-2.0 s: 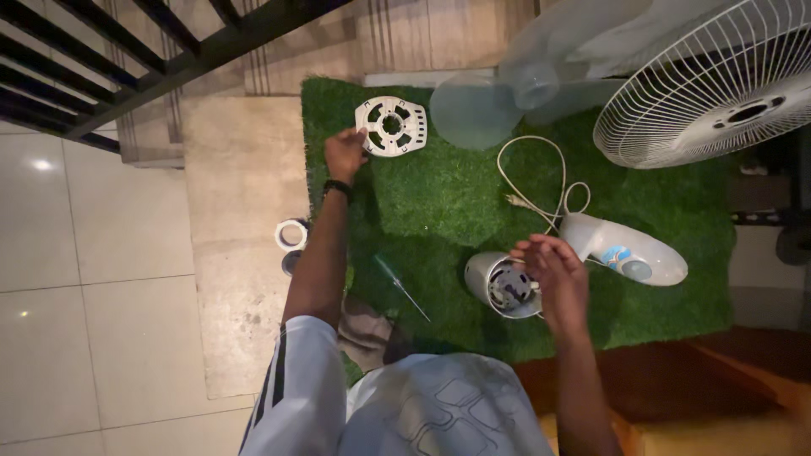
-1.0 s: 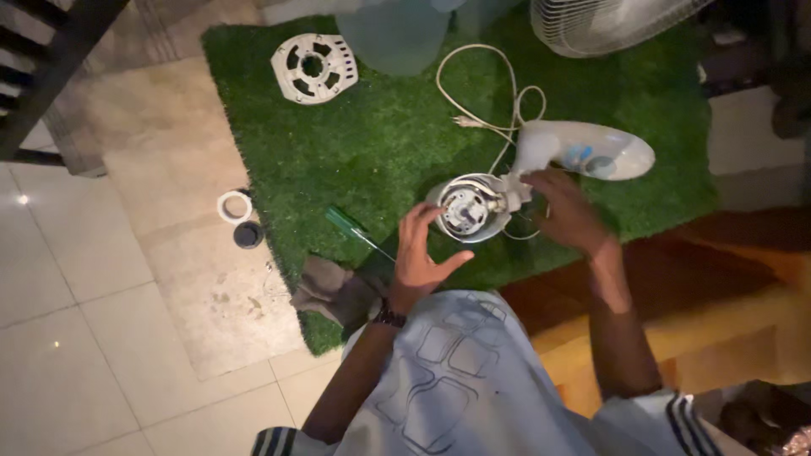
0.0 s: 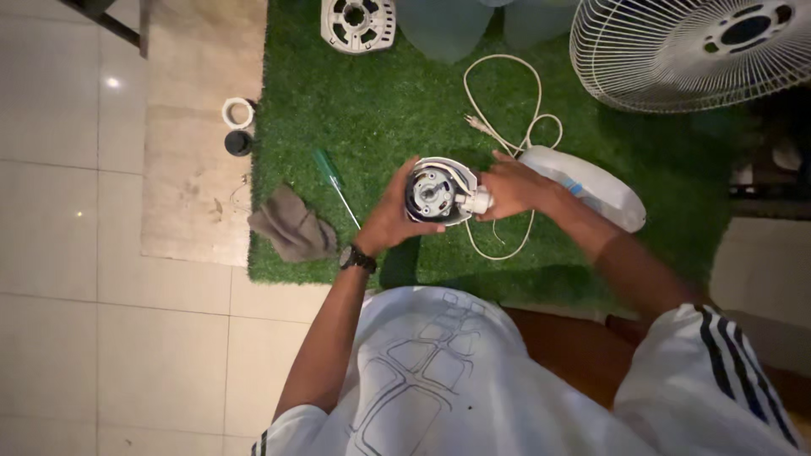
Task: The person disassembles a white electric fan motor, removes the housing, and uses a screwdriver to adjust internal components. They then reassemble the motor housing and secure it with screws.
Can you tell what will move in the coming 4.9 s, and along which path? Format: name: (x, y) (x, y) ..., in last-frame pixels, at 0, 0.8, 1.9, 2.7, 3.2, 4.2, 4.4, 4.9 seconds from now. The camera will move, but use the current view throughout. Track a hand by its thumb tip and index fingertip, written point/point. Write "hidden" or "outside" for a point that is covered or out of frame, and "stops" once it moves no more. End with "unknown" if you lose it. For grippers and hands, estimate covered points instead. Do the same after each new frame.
white vented motor housing: (438, 193) (445, 198) (447, 198) (371, 189) (347, 197) (483, 173) (466, 176) (304, 109)
fan motor with white stand and cord: (522, 177) (536, 192) (589, 219) (567, 152) (530, 187) (552, 167) stops
left hand: (442, 231)/(415, 158) (448, 237)/(421, 160) (453, 235)/(425, 161) (388, 224)/(332, 164) (365, 232)/(299, 178) (466, 248)/(473, 183) (436, 197)/(404, 152) (315, 136)/(258, 95)
right hand: (483, 221)/(473, 190) (500, 220)/(486, 174) (558, 236)/(540, 182) (519, 169)/(523, 144) (490, 216)/(492, 195) (531, 173)/(507, 172) (509, 194)/(503, 160) (375, 114)/(381, 88)

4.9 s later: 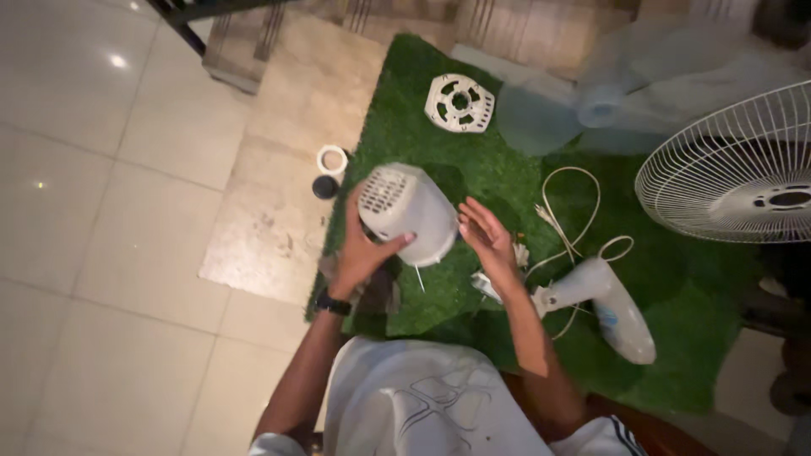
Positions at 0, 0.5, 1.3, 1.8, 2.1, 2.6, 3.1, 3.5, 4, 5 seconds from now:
white vented motor housing: (408, 213) (403, 57) (402, 64) stops
fan motor with white stand and cord: (574, 286) (574, 286) (574, 286) (574, 286) (574, 286) (574, 286) (574, 286) (574, 286) (596, 291) (589, 291)
gray-brown cloth: (367, 289) (367, 289) (362, 255) (393, 247) (377, 147) (307, 67) (363, 77) stops
left hand: (411, 240)/(366, 183) (418, 83)/(368, 28) (347, 185)/(346, 177) (394, 253)/(393, 216) (378, 150)/(362, 126) (328, 96)/(274, 62) (436, 290)/(442, 275) (486, 259)/(488, 251) (555, 298)/(524, 270) (560, 295)/(536, 256)
right hand: (463, 227)/(469, 199) (481, 258)/(477, 246) (366, 296)/(371, 260) (406, 252)/(406, 234) (454, 236)/(455, 217) (452, 289)/(450, 281) (485, 327)/(479, 319) (527, 346)/(521, 336) (665, 352)/(674, 344) (644, 334)/(664, 323)

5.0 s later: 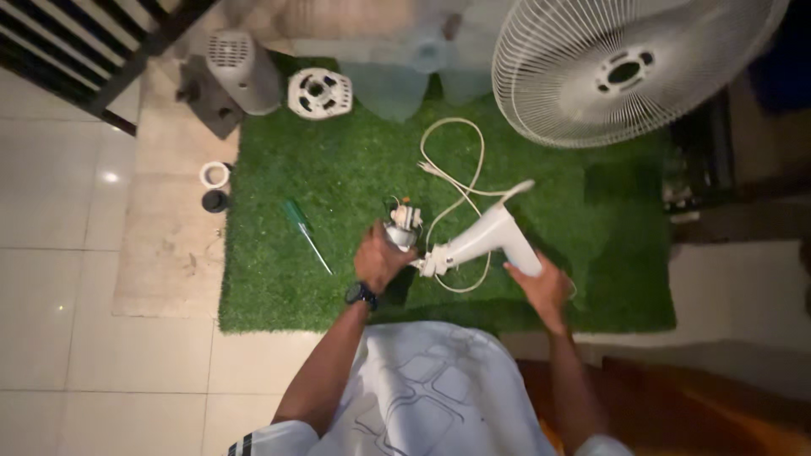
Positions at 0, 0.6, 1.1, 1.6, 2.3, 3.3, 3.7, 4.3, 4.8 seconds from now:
fan motor with white stand and cord: (469, 243) (395, 184) (369, 175) (413, 202) (391, 212) (399, 201) stops
green-handled screwdriver: (305, 233) (305, 233) (305, 233) (305, 233) (305, 233) (261, 200) (360, 183) (351, 192) (364, 195)
left hand: (412, 251)/(380, 220) (343, 204)/(304, 183) (328, 205)/(295, 193) (344, 216)/(310, 186) (324, 232)/(284, 203) (274, 196)/(262, 184) (364, 196)/(361, 184) (361, 196)/(358, 190) (375, 189)/(372, 192)
right hand: (506, 266)/(525, 250) (436, 198)/(437, 163) (392, 180)/(384, 139) (441, 226)/(458, 212) (421, 233)/(440, 214) (422, 224)/(452, 192) (407, 224)/(396, 182) stops

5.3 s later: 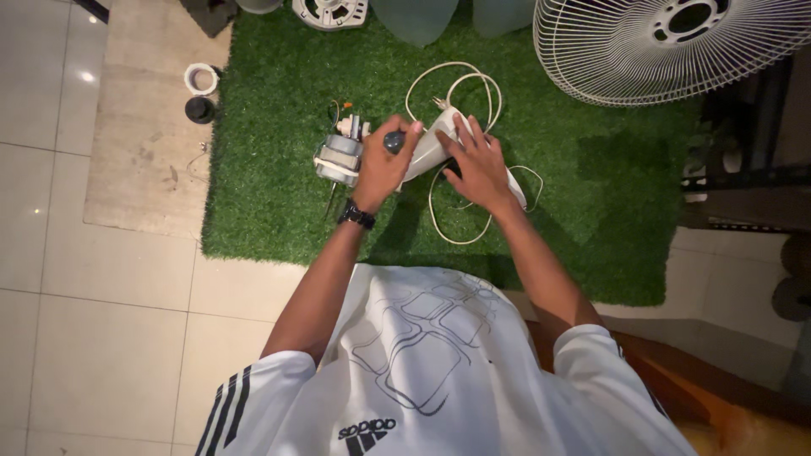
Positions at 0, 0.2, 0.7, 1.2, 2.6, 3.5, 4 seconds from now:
green-handled screwdriver: (394, 143) (380, 149) (371, 163) (416, 149) (428, 134) (420, 135) (410, 136)
left hand: (418, 127)/(411, 141) (403, 130)/(400, 146) (392, 146)/(390, 152) (419, 118)/(432, 152) (449, 137)/(440, 154) (422, 119)/(430, 147) (426, 117)/(425, 135)
right hand: (447, 175)/(439, 131) (447, 174)/(440, 133) (446, 175)/(438, 133) (441, 174)/(439, 134) (446, 163)/(444, 132) (447, 163)/(451, 116) (446, 164)/(438, 125)

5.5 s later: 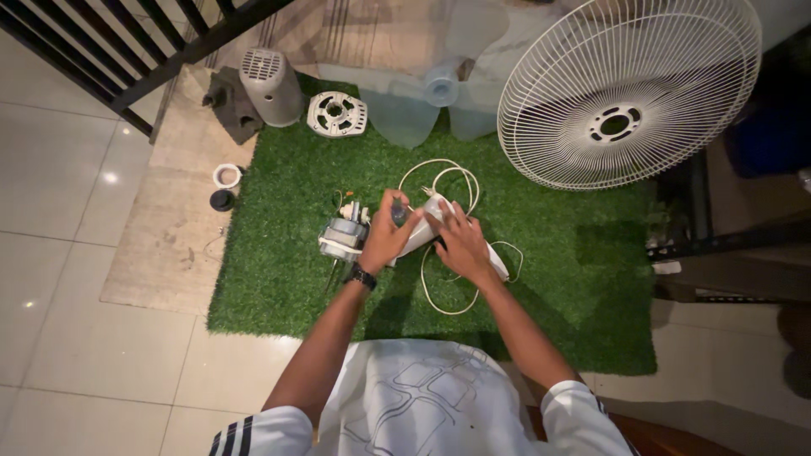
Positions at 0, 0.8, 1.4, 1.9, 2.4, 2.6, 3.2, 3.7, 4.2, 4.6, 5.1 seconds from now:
fan motor with white stand and cord: (419, 232) (417, 234) (414, 238) (414, 241) (402, 242) stops
green-handled screwdriver: (400, 214) (402, 217) (401, 218) (404, 219) (394, 219) (398, 206) (384, 227) (388, 229) (390, 230) (396, 233) (385, 237)
left hand: (418, 211)/(407, 203) (418, 212)/(406, 207) (419, 215)/(400, 208) (421, 217)/(402, 207) (408, 215)/(391, 208) (403, 220)/(401, 195) (396, 239)/(379, 207) (352, 261)/(387, 252) (366, 252)/(389, 251) stops
right hand: (436, 247)/(427, 213) (437, 247)/(427, 212) (433, 249)/(430, 224) (434, 251)/(431, 226) (416, 208)/(416, 193) (382, 210)/(395, 188) (394, 229)/(386, 214) (384, 240)/(375, 206) (381, 240)/(389, 214) (389, 233)/(399, 219) (388, 248)/(369, 221)

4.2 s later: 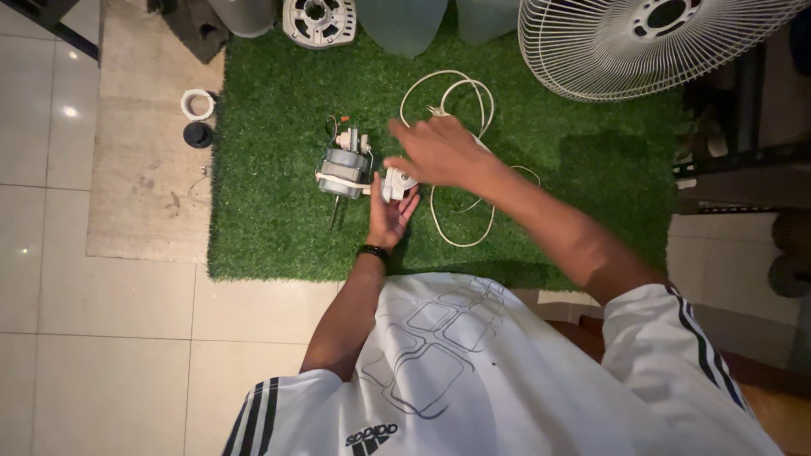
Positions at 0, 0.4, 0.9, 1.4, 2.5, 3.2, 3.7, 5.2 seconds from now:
fan motor with white stand and cord: (418, 171) (425, 169) (418, 170) (420, 170) (421, 168) (420, 172) (419, 169) (377, 147)
green-handled screwdriver: (405, 152) (412, 156) (402, 161) (403, 154) (407, 152) (408, 157) (412, 159) (475, 169)
left hand: (374, 177)/(399, 174) (380, 176)/(409, 176) (377, 175)/(405, 174) (374, 175)/(407, 174) (374, 177)/(406, 173) (374, 180)/(402, 174) (373, 180)/(405, 175) (203, 173)/(192, 159)
right hand: (396, 165)/(404, 133) (404, 155)/(415, 138) (407, 175)/(382, 142) (396, 159)/(408, 144) (398, 153)/(411, 144) (399, 157)/(411, 154) (406, 159)/(418, 154) (485, 162)/(492, 152)

